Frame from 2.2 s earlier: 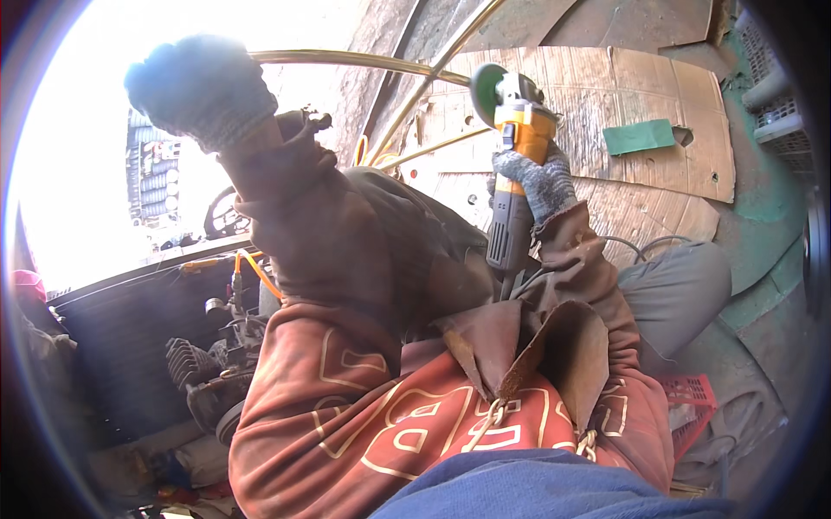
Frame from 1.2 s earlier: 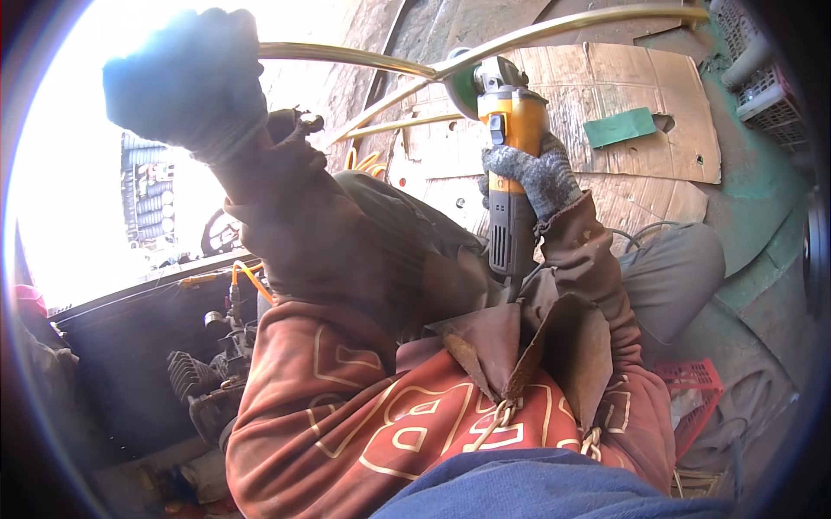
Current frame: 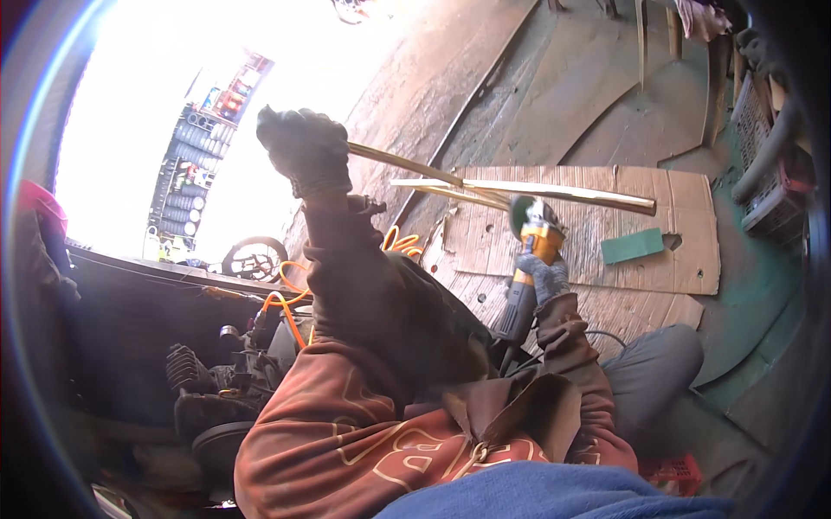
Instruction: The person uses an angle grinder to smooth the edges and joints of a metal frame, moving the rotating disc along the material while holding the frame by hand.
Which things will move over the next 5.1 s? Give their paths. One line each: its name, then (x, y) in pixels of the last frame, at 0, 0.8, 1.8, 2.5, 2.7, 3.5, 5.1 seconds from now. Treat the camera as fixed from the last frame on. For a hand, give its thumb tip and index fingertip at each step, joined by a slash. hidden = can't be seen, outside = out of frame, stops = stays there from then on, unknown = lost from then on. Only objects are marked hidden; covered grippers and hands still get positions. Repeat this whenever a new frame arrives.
yellow angle grinder with green disc: (535, 257) (504, 246) (501, 262) (534, 262) (526, 267) (532, 261) (537, 262)
gold metal tube frame: (461, 183) (453, 180) (440, 180) (454, 185) (456, 185) (460, 183) (453, 181)
left hand: (316, 114)/(317, 119) (311, 107)/(305, 119) (260, 116)/(260, 135) (276, 120)/(287, 145) (268, 116)/(276, 141) (302, 111)/(311, 130) (308, 119)/(312, 136)
right hand: (517, 260)/(526, 246) (498, 255)/(507, 239) (481, 265)/(490, 248) (514, 257)/(523, 241) (514, 247)/(523, 231) (520, 255)/(526, 242) (526, 238)/(529, 237)

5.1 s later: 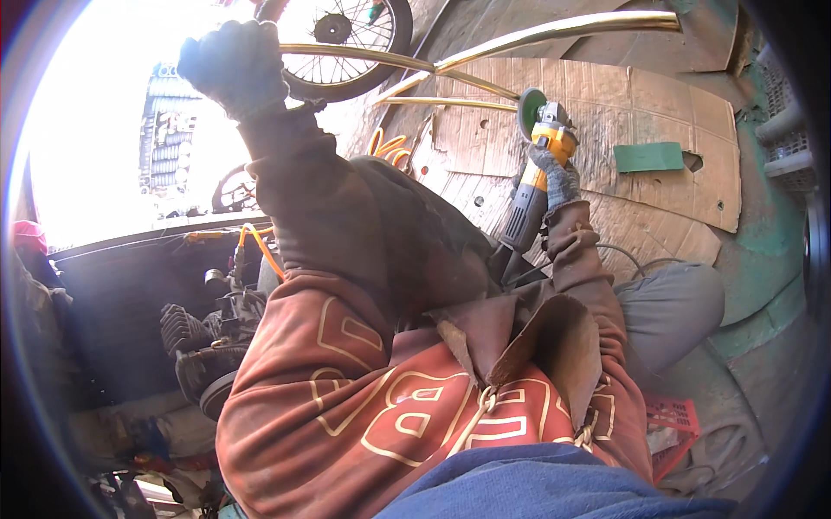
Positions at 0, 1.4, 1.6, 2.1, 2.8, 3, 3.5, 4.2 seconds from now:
yellow angle grinder with green disc: (543, 162) (582, 161) (582, 162) (586, 158) (590, 162) (591, 163) (693, 211) (726, 241)
gold metal tube frame: (435, 69) (425, 72) (423, 74) (419, 70) (413, 77) (406, 78) (365, 102) (360, 114)
left hand: (248, 29)/(256, 45) (216, 51)/(244, 52) (213, 54)/(241, 55) (219, 53)/(249, 60) (219, 56)/(238, 65) (212, 57)/(239, 59) outside outside
right hand: (529, 134)/(533, 133) (596, 156)/(570, 141) (600, 152)/(573, 141) (604, 152)/(578, 141) (609, 153)/(582, 142) (611, 156)/(581, 143) (739, 222)/(699, 171) (755, 253)/(731, 209)

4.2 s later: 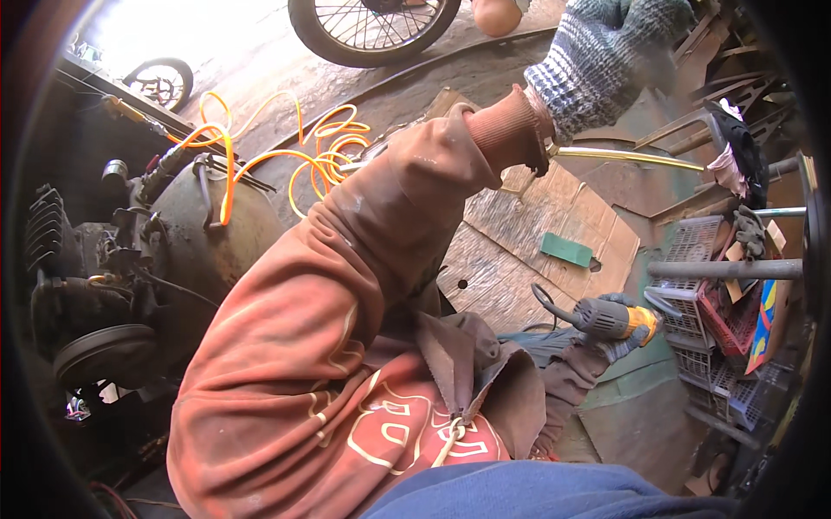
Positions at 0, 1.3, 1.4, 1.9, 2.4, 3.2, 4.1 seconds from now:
yellow angle grinder with green disc: (623, 322) (613, 313) (614, 314) (614, 313) (615, 316) (612, 314) (607, 311)
gold metal tube frame: (556, 151) (562, 157) (563, 157) (565, 156) (570, 157) (575, 159) (577, 158)
left hand: (678, 2)/(690, 31) (692, 41)/(688, 9) (685, 46)/(682, 5) (676, 34)/(680, 22) (676, 52)/(679, 37) (684, 37)/(674, 56) (628, 8)/(616, 33)
right hand: (644, 332)/(631, 304) (636, 316)/(618, 293) (637, 318)/(619, 294) (636, 317)/(617, 295) (640, 318)/(616, 293) (638, 318)/(615, 292) (629, 315)/(612, 289)

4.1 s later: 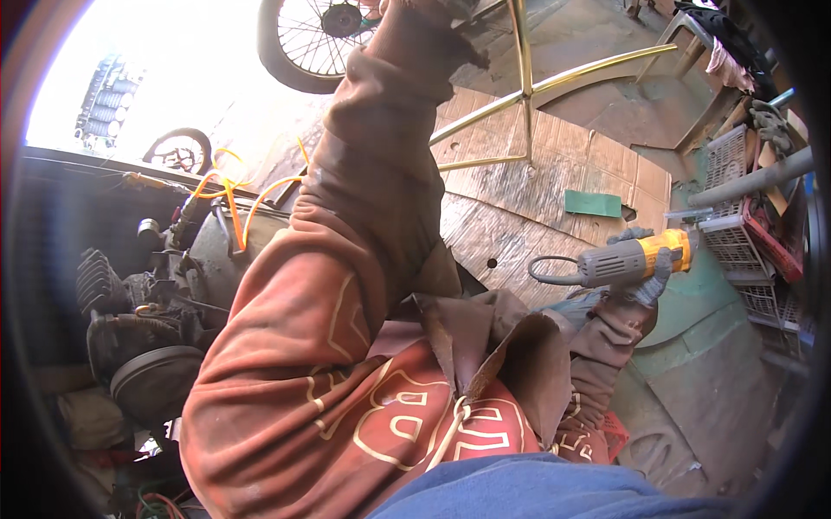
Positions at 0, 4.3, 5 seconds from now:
yellow angle grinder with green disc: (643, 257) (610, 234) (611, 236)
gold metal tube frame: (527, 92) (506, 81) (504, 80)
right hand: (667, 256)/(643, 231) (611, 222)/(624, 211) (608, 219)/(624, 209)

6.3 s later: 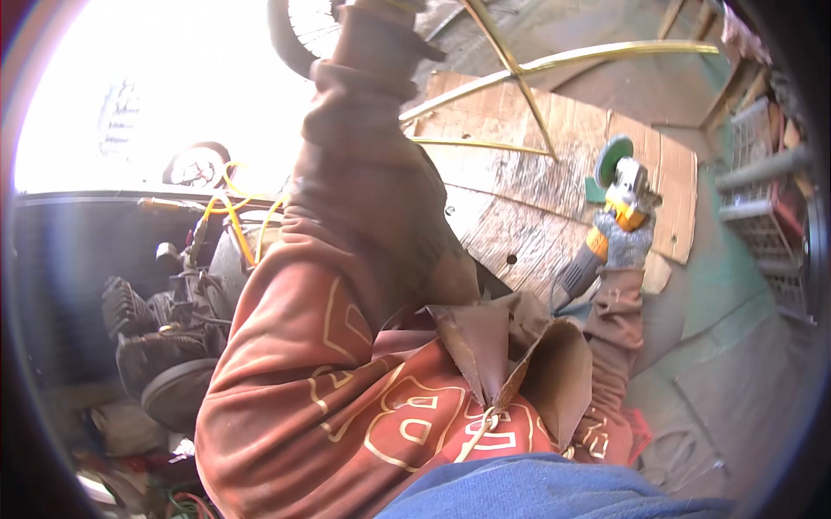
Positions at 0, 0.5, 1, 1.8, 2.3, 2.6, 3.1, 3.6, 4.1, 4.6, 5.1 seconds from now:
yellow angle grinder with green disc: (613, 221) (594, 213) (557, 214) (555, 239) (564, 249) stops
gold metal tube frame: (515, 71) (508, 71) (513, 76) (486, 85) (471, 72) (505, 83) (505, 79) (519, 77) (523, 75) (525, 76) (478, 80)
right hand: (603, 211)/(634, 195) (576, 217)/(610, 190) (539, 239)/(564, 198) (553, 263)/(566, 224) (530, 141)/(522, 110) (267, 286)/(176, 205) (464, 229)/(444, 74) (562, 238)/(579, 216) (556, 230)/(574, 206) (568, 166)/(544, 156) (523, 210)/(522, 197)

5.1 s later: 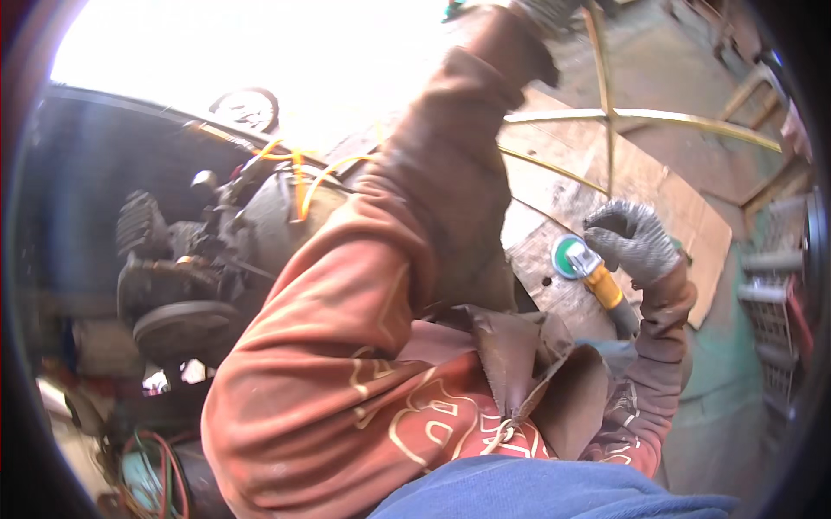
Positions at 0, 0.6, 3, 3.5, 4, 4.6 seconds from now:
yellow angle grinder with green disc: (601, 285) (600, 282) (604, 270) (609, 269) (693, 271) (695, 290)
gold metal tube frame: (610, 115) (634, 126) hidden hidden (622, 115) (664, 164)
right hand: (597, 243)/(598, 230) (598, 269)/(612, 266) (585, 288)/(588, 250) (590, 280)/(614, 252) (678, 279)/(701, 261) (688, 292)/(695, 281)

